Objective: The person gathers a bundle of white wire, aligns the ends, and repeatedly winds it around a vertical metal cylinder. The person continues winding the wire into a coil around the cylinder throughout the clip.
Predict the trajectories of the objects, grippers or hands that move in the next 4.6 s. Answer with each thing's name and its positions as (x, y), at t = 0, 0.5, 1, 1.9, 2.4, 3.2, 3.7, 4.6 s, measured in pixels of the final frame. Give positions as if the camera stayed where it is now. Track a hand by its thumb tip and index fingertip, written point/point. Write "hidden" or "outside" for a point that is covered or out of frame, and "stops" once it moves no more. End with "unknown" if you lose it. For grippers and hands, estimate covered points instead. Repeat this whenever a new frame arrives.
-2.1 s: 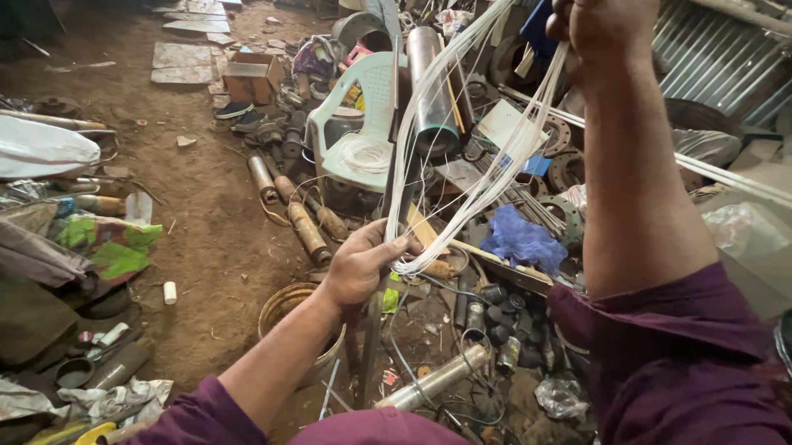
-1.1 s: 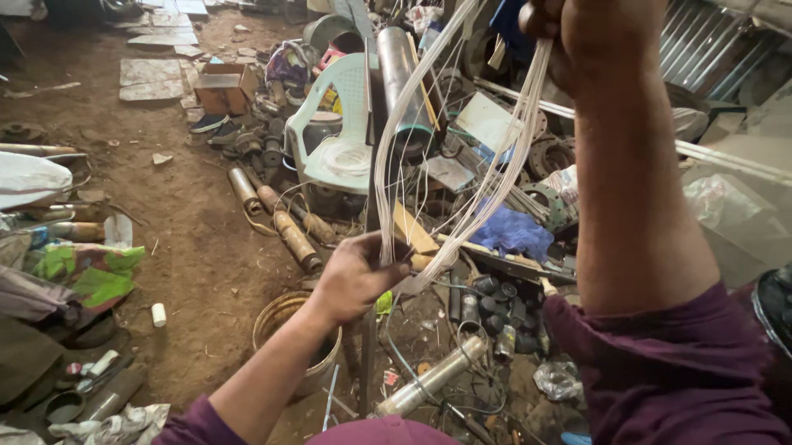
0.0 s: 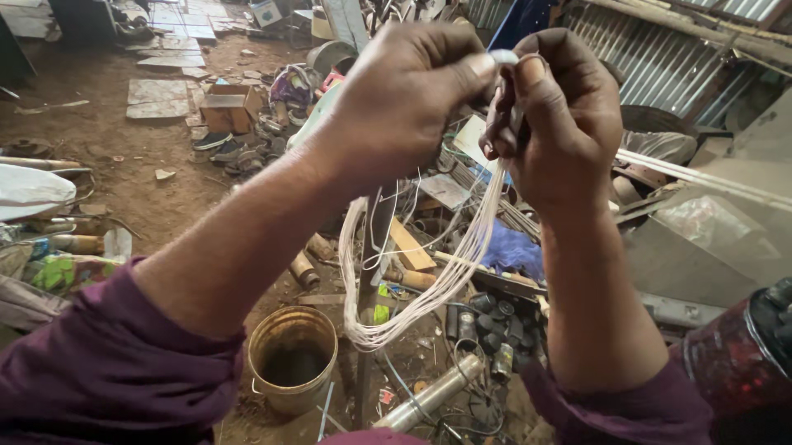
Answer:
coil of white wire: (473, 247) (453, 260) (436, 285) (490, 203) (453, 195) (379, 302) (394, 299) (418, 302)
left hand: (485, 61)/(487, 92) (413, 18)/(411, 38) (367, 75)/(373, 65) (387, 120)/(392, 107) (325, 163)/(338, 150) (124, 350)/(133, 305) (358, 231)/(366, 227) (377, 251)/(388, 257)
right hand: (532, 61)/(512, 73) (509, 171)/(489, 178) (512, 233)/(490, 235) (483, 240)/(466, 237) (442, 242)/(434, 234) (373, 205)/(374, 196) (361, 228)/(355, 193) (502, 277)/(498, 258)

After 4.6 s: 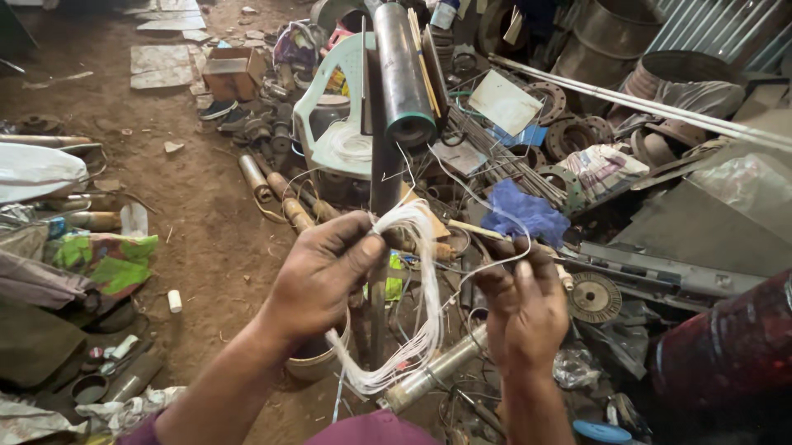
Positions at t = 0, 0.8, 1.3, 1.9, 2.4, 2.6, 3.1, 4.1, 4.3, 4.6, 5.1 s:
coil of white wire: (429, 290) (462, 264) (451, 248) (470, 307) (482, 230) (510, 211) (469, 203) (447, 265) (446, 277) (450, 283) (458, 289)
left hand: (383, 240)/(396, 245) (424, 238)/(422, 237) (416, 262)/(442, 192) (450, 225)/(445, 201) (434, 124)/(437, 125) (406, 89)/(408, 109) (396, 103)/(402, 72) (389, 195)/(425, 173) (388, 188)/(453, 200) (378, 164)/(477, 211) (387, 157)/(493, 219)
right hand: (522, 264)/(518, 242) (442, 278)/(450, 218) (442, 257)/(437, 239) (463, 240)/(467, 219) (460, 308)/(458, 277) (473, 319)/(465, 310) (475, 331)/(451, 354) (444, 356)/(433, 381) (438, 360)/(427, 381) (437, 365)/(430, 391) (434, 367)/(425, 390)

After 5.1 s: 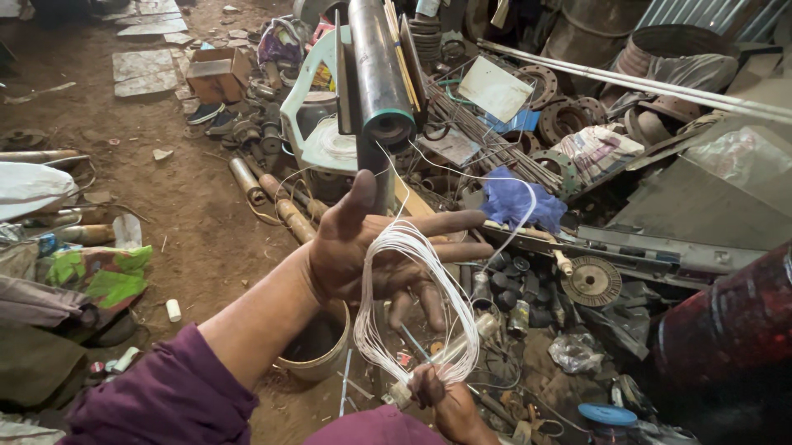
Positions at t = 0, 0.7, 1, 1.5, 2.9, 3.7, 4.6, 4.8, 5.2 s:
coil of white wire: (448, 290) (447, 283) (441, 293) (457, 274) (392, 301) (400, 270) (424, 313) (438, 301) (451, 305)
left hand: (358, 161)/(477, 218) (368, 167)/(438, 210) (372, 186)/(477, 229) (348, 221)/(395, 234) (278, 270)/(289, 272) (271, 183)/(284, 209) (358, 166)/(364, 194) (394, 162)/(393, 190) (449, 181)/(435, 169)
right hand: (431, 369)/(423, 392) (429, 361)/(417, 386) (435, 339)/(421, 362) (446, 357)/(433, 380) (488, 149)/(486, 153) (491, 227)/(472, 192) (413, 204)/(416, 198) (447, 193)/(445, 187) (490, 194)/(474, 188)

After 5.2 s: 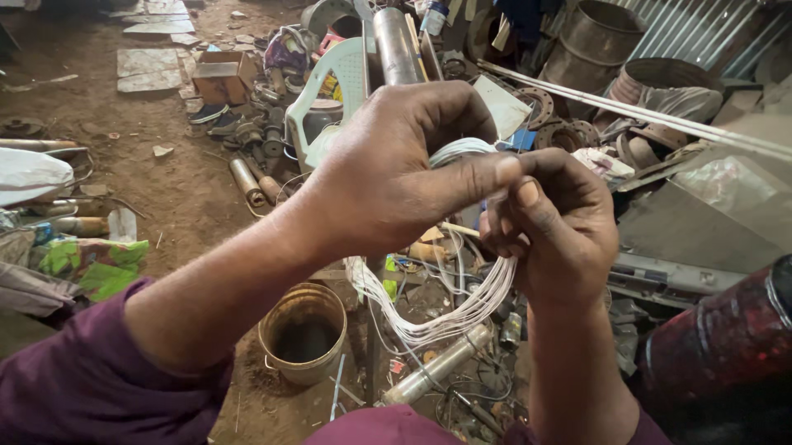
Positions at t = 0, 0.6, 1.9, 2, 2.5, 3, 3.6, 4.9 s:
coil of white wire: (495, 282) (485, 279) (529, 286) (533, 257) (478, 302) (477, 294) (459, 302) (443, 309)
left hand: (508, 165)/(486, 158) (475, 154)/(460, 167) (312, 381)/(341, 392) (349, 346)/(357, 369) (429, 175)/(426, 174) (423, 171)/(420, 171) (419, 186)/(436, 162) (464, 166)/(456, 169)
right hand: (529, 184)/(513, 179) (544, 172)/(526, 167) (740, 237)/(707, 245) (720, 235)/(688, 241) (470, 189)/(466, 186) (453, 184)/(449, 166) (449, 183)/(448, 174) (483, 177)/(465, 195)

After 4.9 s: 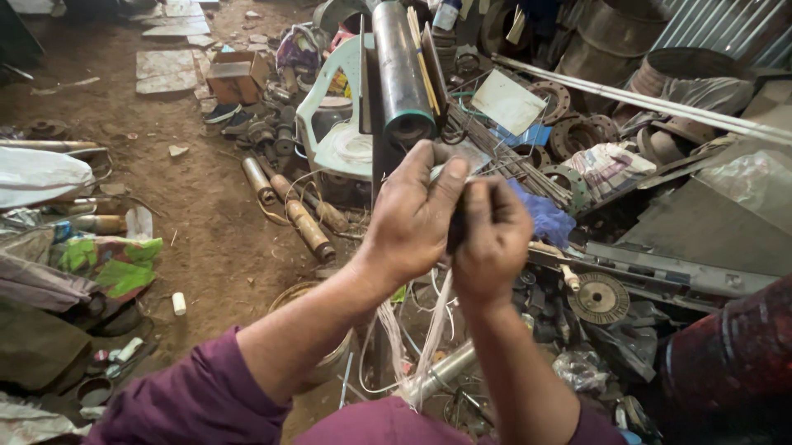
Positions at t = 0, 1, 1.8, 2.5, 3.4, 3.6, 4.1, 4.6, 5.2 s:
coil of white wire: (439, 309) (463, 289) (462, 304) (398, 251) (333, 285) (345, 282) (366, 288) (362, 291) (382, 286)
left hand: (463, 161)/(456, 164) (380, 291)/(366, 268) (303, 328)/(322, 299) (340, 176)/(372, 190) (314, 208)/(327, 237) (331, 214)/(348, 240) (321, 213)/(352, 235) (332, 213)/(359, 234) (353, 204)/(376, 228)
right hand: (485, 173)/(466, 192) (625, 109)/(596, 111) (597, 145)/(609, 104) (410, 269)/(380, 147) (462, 315)/(415, 241) (434, 301)/(378, 220) (379, 258)/(378, 223) (423, 218)/(415, 196) (425, 206)/(423, 193)

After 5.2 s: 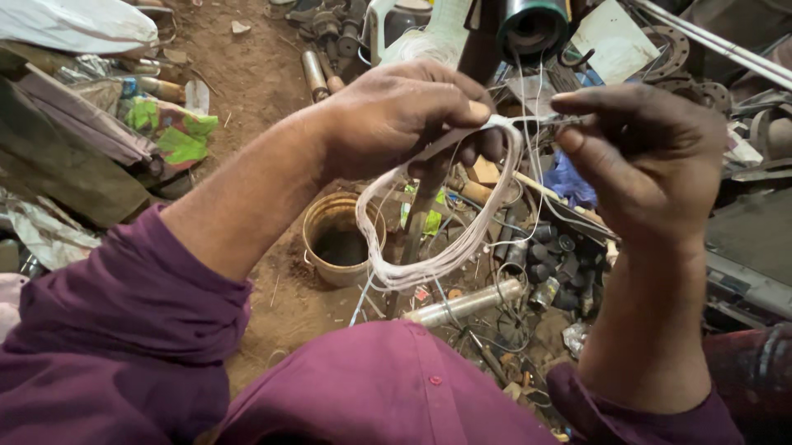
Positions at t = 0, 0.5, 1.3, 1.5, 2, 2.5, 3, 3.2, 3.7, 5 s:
coil of white wire: (485, 216) (501, 216) (513, 191) (549, 139) (573, 105) (676, 204) (627, 303) (635, 299) (648, 299) (586, 281)
left hand: (482, 108)/(497, 145) (513, 118)/(506, 154) (536, 68)/(535, 113) (546, 11)/(556, 46) outside (694, 0)/(673, 81) (759, 57)/(725, 84) (781, 77)/(775, 54) (741, 96)/(727, 102) (586, 140)/(549, 181)
right hand: (567, 130)/(570, 113) (538, 137)/(538, 134) (553, 133)/(583, 107) (436, 245)/(471, 190) (423, 243)/(464, 197) (639, 236)/outside (702, 181)/(654, 147) (721, 184)/(667, 151) (758, 189)/(730, 138) outside

